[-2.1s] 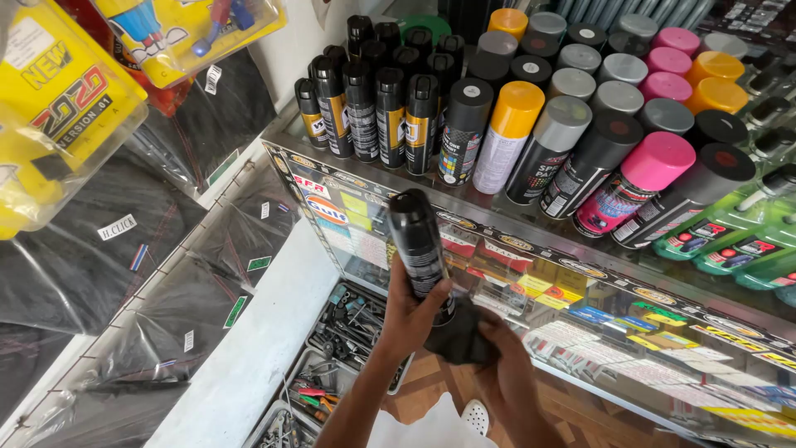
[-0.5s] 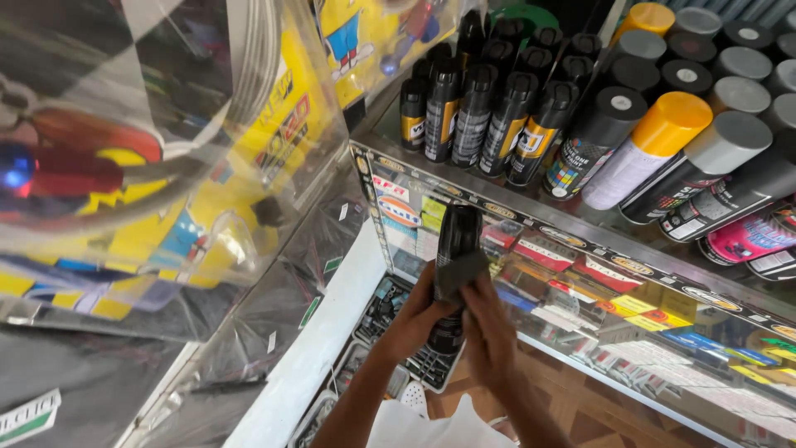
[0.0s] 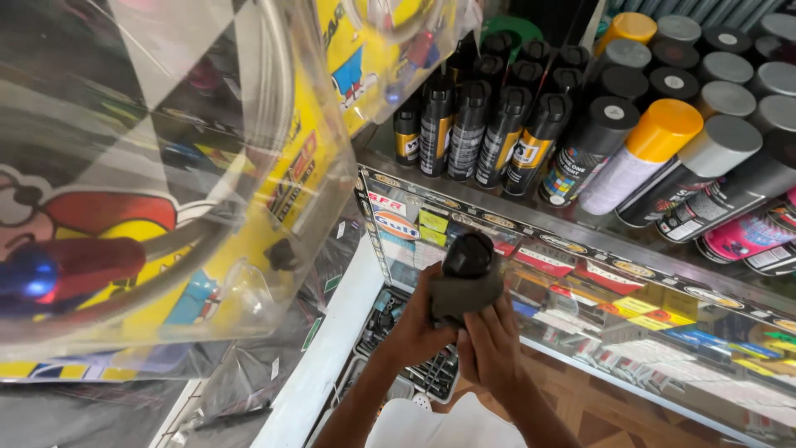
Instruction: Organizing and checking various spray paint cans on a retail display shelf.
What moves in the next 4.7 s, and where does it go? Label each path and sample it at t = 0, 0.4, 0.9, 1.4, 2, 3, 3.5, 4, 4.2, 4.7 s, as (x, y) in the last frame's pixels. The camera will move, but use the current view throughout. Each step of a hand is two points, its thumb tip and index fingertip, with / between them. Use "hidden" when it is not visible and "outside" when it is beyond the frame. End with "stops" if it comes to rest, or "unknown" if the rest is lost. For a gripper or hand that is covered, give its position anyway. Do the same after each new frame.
black and yellow spray can: (463, 274) (456, 293) (495, 243) (644, 136) (524, 46) (463, 33) (455, 52) (461, 58) (461, 61) hidden
dark wiping cloth: (465, 296) (474, 266) (562, 267) (751, 144) hidden hidden hidden hidden hidden hidden
left hand: (449, 333)/(447, 267) (452, 334)/(460, 277) (519, 281)/(484, 232) (591, 168)/(609, 93) (505, 81)/outside (463, 72)/(447, 51) (414, 73)/(415, 55) (400, 73)/(411, 47) (421, 75)/(429, 46) (432, 84)/(434, 58)
right hand: (463, 331)/(463, 302) (472, 303)/(485, 257) (566, 255)/(554, 234) (672, 172)/(697, 78) (567, 69)/(573, 6) (483, 35)/(478, 4) (469, 64)/(460, 34) (476, 70)/(461, 47) (475, 78)/(453, 52) (466, 53)/(464, 46)

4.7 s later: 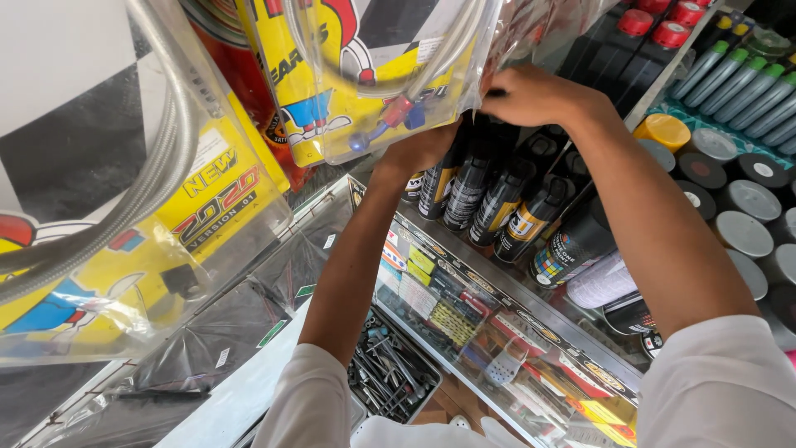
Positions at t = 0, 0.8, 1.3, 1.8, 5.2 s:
black and yellow spray can: hidden hidden (505, 88) (517, 112) hidden
left hand: (448, 124)/(457, 99) (468, 116)/(461, 83) (470, 124)/(462, 101) (464, 125)/(459, 103) (529, 123)/(539, 105)
right hand: (484, 107)/(487, 98) (489, 111)/(490, 86) (517, 98)/(523, 50) (560, 128)/(572, 75) unknown

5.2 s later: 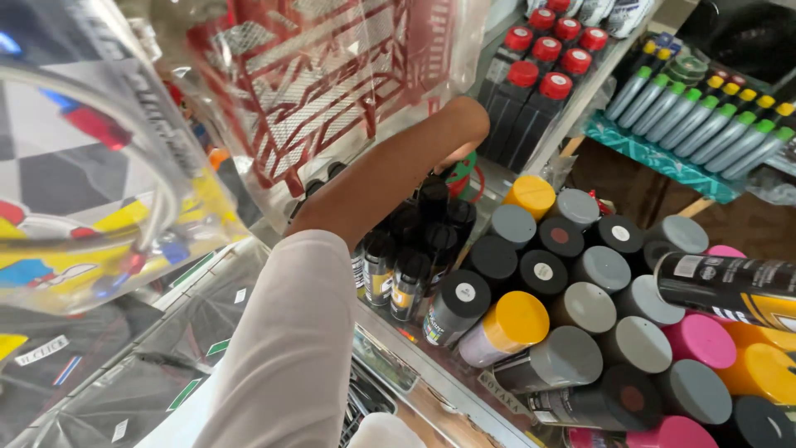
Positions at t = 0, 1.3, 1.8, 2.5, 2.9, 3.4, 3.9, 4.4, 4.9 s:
black and yellow spray can: hidden hidden hidden (355, 439) outside outside outside outside outside
left hand: (433, 177)/(447, 156) (461, 107)/(454, 109) (443, 154)/(452, 151) outside/(384, 397) outside outside outside outside outside

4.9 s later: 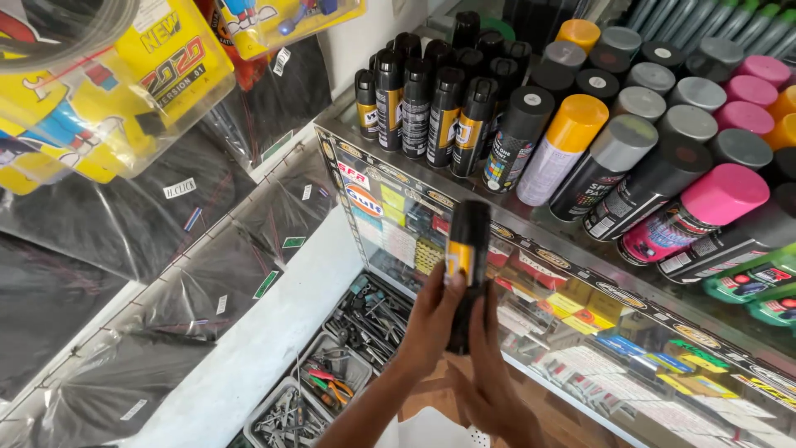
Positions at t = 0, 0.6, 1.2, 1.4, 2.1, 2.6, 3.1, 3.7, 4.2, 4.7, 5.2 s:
black and yellow spray can: (465, 274) (455, 300) (467, 300) (468, 310) (478, 277) (465, 276) (471, 285) (475, 305) (485, 299) (480, 307) (465, 289)
dark wiping cloth: hidden hidden (517, 287) hidden hidden hidden hidden hidden (521, 294) (506, 322) hidden
left hand: (457, 277)/(466, 262) (456, 308)/(438, 310) (455, 291)/(459, 275) (460, 307)/(471, 286) (466, 284)/(472, 258) (453, 286)/(455, 252) (456, 286)/(463, 255) (461, 315)/(474, 284) (474, 317)/(480, 278) (453, 315)/(456, 290) (438, 300)/(447, 276)
right hand: (453, 367)/(475, 300) (427, 391)/(465, 322) (507, 314)/(513, 267) (459, 351)/(499, 288) (447, 347)/(490, 288) (449, 343)/(472, 281) (443, 352)/(474, 282) (463, 352)/(489, 282) (469, 349)/(507, 278) (459, 381)/(491, 311) (438, 380)/(472, 313)

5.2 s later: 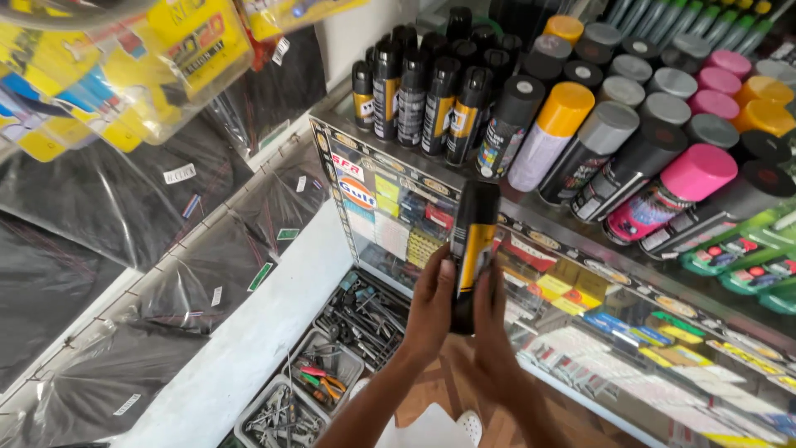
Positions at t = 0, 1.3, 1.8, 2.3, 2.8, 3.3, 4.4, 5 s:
black and yellow spray can: (473, 255) (449, 270) (454, 268) (466, 283) (426, 242) (428, 236) (480, 283) (520, 299)
dark wiping cloth: hidden hidden (483, 252) (477, 271) (472, 285) (453, 312) (510, 227) (551, 269)
left hand: (448, 267)/(453, 247) (444, 284)/(451, 264) (437, 281)/(441, 264) (459, 300)/(457, 276) (434, 250)/(427, 227) (436, 243)/(431, 224) (462, 277)/(490, 290) (526, 311)/(502, 301)
right hand: (450, 341)/(482, 274) (448, 291)/(459, 226) (453, 306)/(470, 242) (463, 331)/(487, 270) (477, 293)/(474, 275) (464, 299)/(451, 287) (526, 240)/(485, 191) (545, 306)/(551, 248)

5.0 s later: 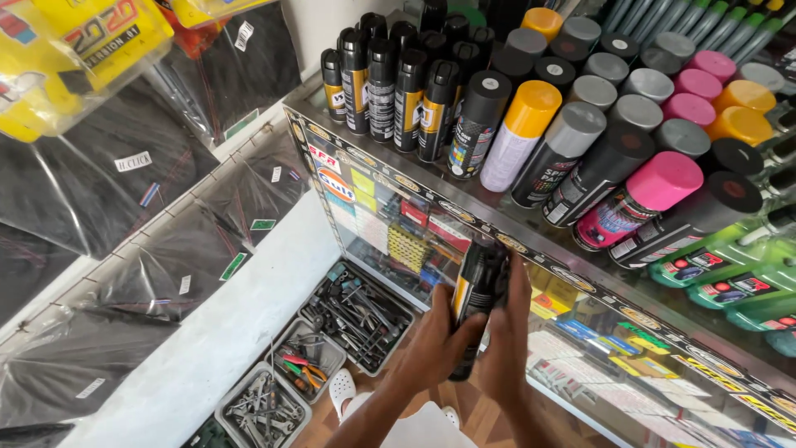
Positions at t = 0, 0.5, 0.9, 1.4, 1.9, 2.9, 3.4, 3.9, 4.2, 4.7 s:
black and yellow spray can: (474, 305) (472, 295) (460, 307) (373, 260) (347, 251) (311, 236) (346, 238) (403, 234) (427, 239) (411, 238)
dark wiping cloth: (504, 276) hidden hidden hidden (379, 234) (333, 231) (386, 226) (449, 205) (456, 208) (430, 200)
left hand: (481, 318)/(460, 305) (478, 336)/(447, 299) (452, 358)/(449, 263) (369, 305)/(380, 257) (355, 288)/(347, 247) (330, 261)/(309, 231) (344, 265)/(325, 226) (409, 259)/(380, 227) (435, 283)/(430, 236) (430, 281)/(420, 234)
right hand: (495, 315)/(506, 254) (471, 331)/(495, 266) (455, 328)/(447, 258) (365, 266)/(372, 214) (368, 234)/(361, 212) (319, 232)/(313, 223) (375, 237)/(372, 222) (448, 203)/(449, 184) (446, 246)/(445, 195) (419, 220)/(417, 183)

